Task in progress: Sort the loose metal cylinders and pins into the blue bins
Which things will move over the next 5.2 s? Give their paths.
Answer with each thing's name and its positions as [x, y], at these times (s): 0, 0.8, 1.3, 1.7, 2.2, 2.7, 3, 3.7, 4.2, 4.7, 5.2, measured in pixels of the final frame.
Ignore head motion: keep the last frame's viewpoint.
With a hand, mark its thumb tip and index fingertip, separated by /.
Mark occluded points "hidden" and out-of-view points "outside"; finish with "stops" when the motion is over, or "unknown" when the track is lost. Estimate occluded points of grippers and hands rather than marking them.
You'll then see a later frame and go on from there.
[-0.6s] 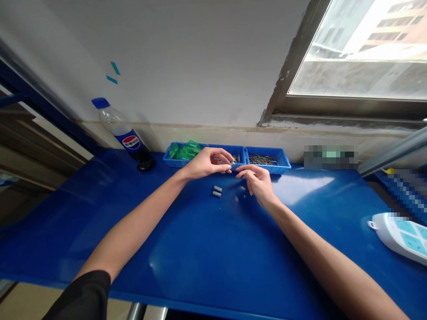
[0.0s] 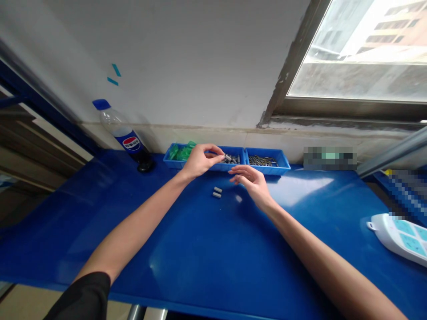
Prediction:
small metal cylinder: [218, 189] [221, 185] [230, 164] [225, 156] hidden hidden hidden hidden hidden hidden hidden
small metal cylinder: [216, 195] [216, 195] [216, 195] [216, 195] [223, 183] [229, 171] [228, 163] hidden hidden hidden hidden
left hand: [227, 158]/[223, 156] [219, 187]/[224, 187] [233, 164]/[228, 162] [228, 156]/[224, 155] [220, 198]/[220, 193] [229, 176]/[228, 173] [228, 167]/[226, 163] [226, 166]/[228, 166] [229, 178]/[231, 179] [225, 180]/[226, 182] [226, 182]/[226, 184]
right hand: [236, 176]/[233, 171] [245, 181]/[235, 173] [247, 181]/[241, 174] [239, 179]/[234, 173] [242, 180]/[235, 175] [247, 181]/[243, 174] [248, 178]/[247, 175] [235, 176]/[235, 171] [233, 181]/[236, 178] [234, 182]/[238, 191] [233, 184]/[235, 190]

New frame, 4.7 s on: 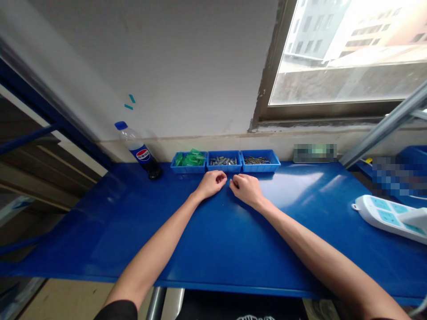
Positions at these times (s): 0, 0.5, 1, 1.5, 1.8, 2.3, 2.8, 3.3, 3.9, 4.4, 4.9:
bunch of metal cylinders: [223, 161] [223, 161] [223, 161] [223, 161] [224, 163] [225, 164] [226, 169] [226, 170] [229, 173] [230, 180] [230, 180]
left hand: [226, 179]/[227, 181] [226, 181]/[227, 182] [226, 180]/[227, 182] [211, 170]/[218, 166] [214, 173]/[219, 175] [224, 181]/[225, 176] [228, 182]/[235, 181] [234, 183]/[236, 182] [234, 184]/[236, 184] [233, 183]/[237, 182] [225, 176]/[224, 175]
right hand: [233, 180]/[238, 188] [233, 183]/[235, 187] [233, 183]/[236, 188] [238, 172]/[241, 179] [241, 167]/[244, 176] [240, 169]/[243, 166] [240, 165]/[245, 164] [240, 166]/[246, 167] [242, 169]/[245, 169] [242, 173]/[246, 172] [238, 158]/[246, 157]

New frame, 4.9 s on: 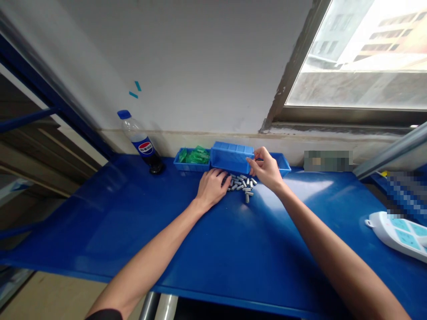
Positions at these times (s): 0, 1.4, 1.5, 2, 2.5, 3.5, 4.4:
blue plastic bin: [276, 164] [275, 167] [273, 168] [244, 165] [217, 168] [225, 171] [241, 172]
bunch of metal pins: hidden [267, 168] [264, 168] [233, 167] [216, 167] [230, 176] hidden
left hand: [231, 178]/[229, 177] [232, 174]/[245, 168] [230, 170]/[241, 167] [238, 178]/[229, 155] [209, 172]/[203, 155] [229, 180]/[216, 155] [252, 172]/[234, 144]
right hand: [246, 161]/[255, 160] [263, 178]/[263, 177] [261, 179]/[262, 178] [236, 176]/[233, 177] [240, 188]/[240, 180] [245, 186]/[240, 179] [245, 186]/[240, 180]

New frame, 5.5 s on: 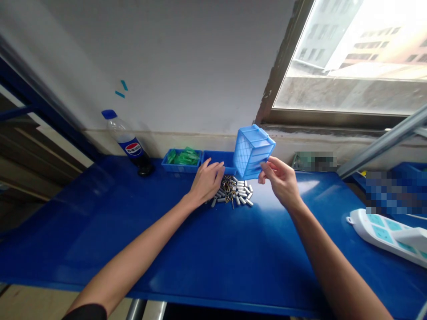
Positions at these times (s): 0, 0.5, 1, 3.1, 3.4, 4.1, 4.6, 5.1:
blue plastic bin: [253, 152] [259, 166] stops
blue plastic bin: [182, 161] [182, 161] [182, 161] [228, 174] [223, 176] [185, 168] [170, 158] [181, 162]
bunch of green plastic packets: [183, 157] [183, 157] [183, 157] [235, 193] [231, 197] [225, 187] stops
left hand: [224, 168]/[226, 165] [230, 176]/[228, 166] [212, 175]/[215, 171] [227, 192]/[226, 154] [225, 192]/[222, 160] [185, 166]/[179, 154] [168, 162]/[151, 151] [193, 177]/[192, 163]
right hand: [261, 165]/[258, 163] [260, 175]/[255, 170] [240, 173]/[234, 168] unknown

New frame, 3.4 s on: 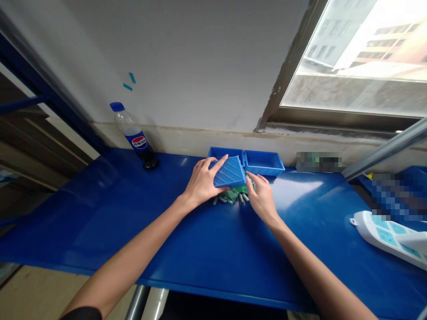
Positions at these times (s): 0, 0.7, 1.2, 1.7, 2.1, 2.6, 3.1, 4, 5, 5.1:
blue plastic bin: [228, 172] [192, 163] [177, 153] [188, 157] stops
bunch of green plastic packets: [235, 193] [230, 183] stops
small green plastic packet: hidden hidden hidden hidden hidden hidden hidden [250, 182] [232, 176] [231, 176]
left hand: [228, 188]/[226, 156] [190, 161]/[184, 149] [173, 156]/[157, 144] [197, 172]/[196, 159] [204, 171]/[205, 160] [222, 165]/[222, 162] [216, 173]/[221, 169] [219, 178]/[226, 175] [230, 180]/[228, 187] [227, 179]/[224, 189]
right hand: [248, 178]/[244, 173] [247, 175]/[244, 172] [192, 172]/[192, 170] [211, 159]/[210, 154] [247, 158]/[245, 165] [244, 159]/[241, 165] [252, 171]/[262, 187] [245, 186]/[246, 175] [238, 182]/[241, 176] [239, 179]/[239, 173]

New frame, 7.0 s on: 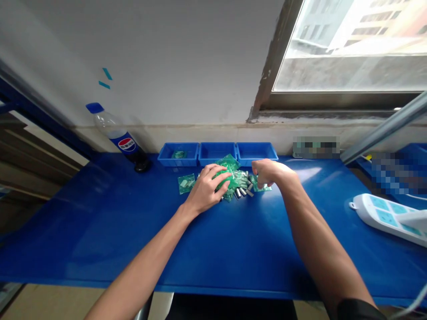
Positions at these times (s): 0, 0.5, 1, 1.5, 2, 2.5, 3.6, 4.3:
small green plastic packet: [260, 183] [250, 173] [215, 159] [180, 154] [180, 154] [180, 154] hidden hidden
small green plastic packet: hidden hidden hidden hidden [226, 163] [225, 166] [192, 148] [184, 153]
left hand: [228, 183]/[233, 175] [227, 178]/[230, 174] [215, 165]/[213, 179] [186, 149]/[196, 154] [207, 159]/[212, 164] [215, 164]/[216, 166] [194, 152]/[197, 158] [212, 161]/[217, 169]
right hand: [260, 189]/[256, 180] [247, 177]/[248, 172] [222, 157]/[226, 157] [229, 159]/[227, 153] [231, 154]/[226, 151] [229, 154]/[226, 153] [229, 156]/[229, 152] [231, 161]/[229, 160]

